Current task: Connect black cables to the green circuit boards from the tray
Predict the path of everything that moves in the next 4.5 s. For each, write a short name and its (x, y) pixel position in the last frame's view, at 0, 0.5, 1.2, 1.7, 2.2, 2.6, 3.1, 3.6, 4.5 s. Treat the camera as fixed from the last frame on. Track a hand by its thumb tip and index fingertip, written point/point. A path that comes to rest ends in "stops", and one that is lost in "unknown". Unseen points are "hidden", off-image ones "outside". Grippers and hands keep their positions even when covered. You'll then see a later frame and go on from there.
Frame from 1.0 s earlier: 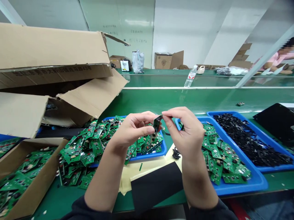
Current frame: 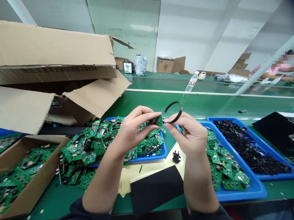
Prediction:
green circuit board: (158, 121) (156, 116) (160, 119) (162, 118) (160, 122) (154, 123) (172, 134) (213, 151) hidden
flat black cable strip: (180, 109) (164, 144) (176, 145) (174, 142) (162, 124) (172, 128) (186, 134) (217, 146) (181, 147)
left hand: (159, 127)/(164, 116) (158, 122)/(160, 112) (161, 126)/(167, 115) (161, 121)/(168, 114) (160, 122)/(165, 116) (154, 118)/(158, 112) (172, 124)/(168, 122) (158, 148)/(161, 148) (165, 134)/(164, 136)
right hand: (166, 125)/(164, 126) (168, 123)/(165, 122) (162, 121)/(163, 122) (162, 120)/(167, 118) (163, 122)/(160, 123) (178, 115)/(181, 117) (174, 135)/(180, 124) (207, 146)/(216, 145) (171, 145)/(180, 141)

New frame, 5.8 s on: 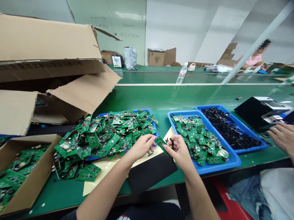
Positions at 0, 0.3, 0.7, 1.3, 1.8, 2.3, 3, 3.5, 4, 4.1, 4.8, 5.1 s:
green circuit board: (162, 145) (161, 129) (157, 119) (143, 112) (145, 115) (139, 111) (137, 112) (141, 116) (137, 112) (137, 111) (141, 118) (143, 119)
flat black cable strip: (172, 143) (172, 133) (175, 105) (162, 110) (157, 114) (155, 124) (146, 129) (146, 134) (150, 125) (151, 124) (149, 116) (149, 115)
left hand: (157, 137)/(158, 142) (159, 126)/(159, 125) (152, 128)/(156, 122) (133, 102)/(132, 107) (152, 117)/(150, 116) (146, 111)/(144, 111) (149, 113)/(145, 116) (151, 118)/(146, 124) (149, 113)/(143, 119) (148, 112)/(142, 121) (143, 113)/(148, 116) (146, 115)/(146, 120)
right hand: (164, 145)/(171, 140) (165, 134)/(173, 129) (165, 110)/(176, 101) (156, 112)/(162, 102) (153, 113)/(154, 106) (156, 113)/(154, 112) (153, 113)/(147, 113) (155, 112)/(153, 119) (149, 115)/(149, 118) (149, 115)/(149, 118) (152, 117)/(153, 121) (150, 117)/(151, 122)

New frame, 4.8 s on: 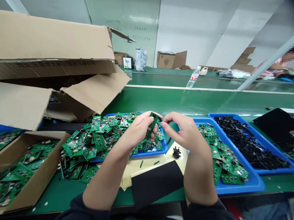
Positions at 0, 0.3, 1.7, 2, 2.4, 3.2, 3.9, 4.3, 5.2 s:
green circuit board: (153, 124) (154, 125) (159, 124) (160, 122) (162, 119) (159, 115) (161, 120) (162, 123) (163, 122)
flat black cable strip: (162, 122) (162, 120) (165, 118) (168, 114) (172, 109) (175, 108) (182, 137) (182, 139) (174, 132)
left hand: (155, 119)/(160, 122) (158, 121)/(158, 127) (131, 114)/(133, 120) unknown
right hand: (165, 124)/(165, 129) (163, 123)/(163, 129) (168, 115)/(163, 118) (178, 110)/(174, 100) (169, 116)/(168, 119) (176, 115)/(169, 113) (164, 126)/(168, 132) (165, 127)/(168, 132) (168, 115)/(166, 114)

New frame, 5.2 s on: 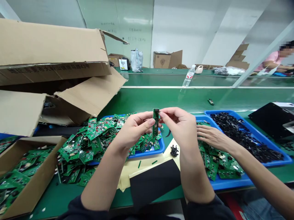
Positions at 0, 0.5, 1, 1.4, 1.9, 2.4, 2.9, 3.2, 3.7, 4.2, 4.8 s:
green circuit board: (156, 122) (156, 121) (154, 130) (154, 118) (155, 117) (152, 115) (156, 118) (156, 120) (156, 119) (156, 126) (158, 126)
flat black cable strip: (167, 131) (167, 130) (160, 117) (165, 107) (170, 106) (165, 128) (166, 134) (161, 129) (157, 119) hidden hidden
left hand: (158, 122)/(162, 113) (158, 121)/(162, 112) (157, 128)/(163, 125) (156, 126)/(160, 113) (157, 125)/(162, 113) (155, 121)/(157, 108) (156, 125)/(161, 111) (155, 125)/(163, 111) (155, 122)/(161, 111) (154, 123)/(162, 115) (158, 124)/(163, 119)
right hand: (161, 115)/(159, 114) (163, 113)/(161, 113) (167, 113)/(161, 113) (172, 114)/(171, 115) (164, 119)/(162, 123) (167, 115)/(163, 118) (159, 122)/(163, 129) (158, 120)/(161, 125) (158, 121)/(159, 127) (158, 124)/(162, 129) (161, 125)/(166, 128)

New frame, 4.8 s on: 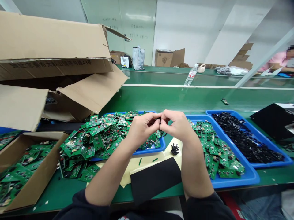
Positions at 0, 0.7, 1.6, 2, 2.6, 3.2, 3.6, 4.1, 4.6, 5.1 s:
green circuit board: (160, 123) (156, 116) (194, 137) hidden hidden hidden hidden hidden hidden hidden
green circuit board: hidden hidden hidden hidden (156, 157) (153, 162) (154, 162) (155, 163) (154, 163) (157, 152)
flat black cable strip: hidden (172, 88) (198, 120) (208, 122) (158, 129) (157, 134) (161, 135) (162, 135) (162, 135) (172, 135)
left hand: (160, 122)/(165, 117) (152, 108)/(150, 103) (161, 136)/(159, 132) (155, 139)/(156, 140) (165, 156)/(156, 160) (163, 164)/(153, 164) (164, 164)/(154, 164) (166, 166)/(156, 167) (165, 166)/(156, 167) (165, 151)/(158, 149)
right hand: (163, 123)/(168, 126) (160, 124)/(174, 92) (186, 135)/(203, 122) (193, 137)/(208, 125) (163, 148)/(162, 131) (161, 155)/(158, 139) (162, 154)/(166, 136) (162, 156)/(165, 138) (161, 156)/(165, 138) (166, 152)/(176, 138)

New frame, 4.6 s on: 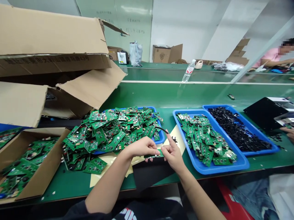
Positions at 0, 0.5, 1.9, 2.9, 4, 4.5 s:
green circuit board: (154, 154) (157, 143) (170, 149) (172, 150) (173, 154) (170, 154)
flat black cable strip: (161, 128) (170, 128) (169, 130) (171, 129) (169, 132) (169, 133)
left hand: (164, 155)/(156, 157) (164, 142)/(157, 141) (164, 148)/(160, 149) (167, 146)/(158, 151) (167, 148)/(160, 155) (166, 150)/(159, 157)
right hand: (161, 147)/(164, 131) (165, 144)/(174, 131) (167, 150)/(173, 132) (167, 148)/(175, 132) (168, 151)/(173, 137) (168, 151)/(175, 137)

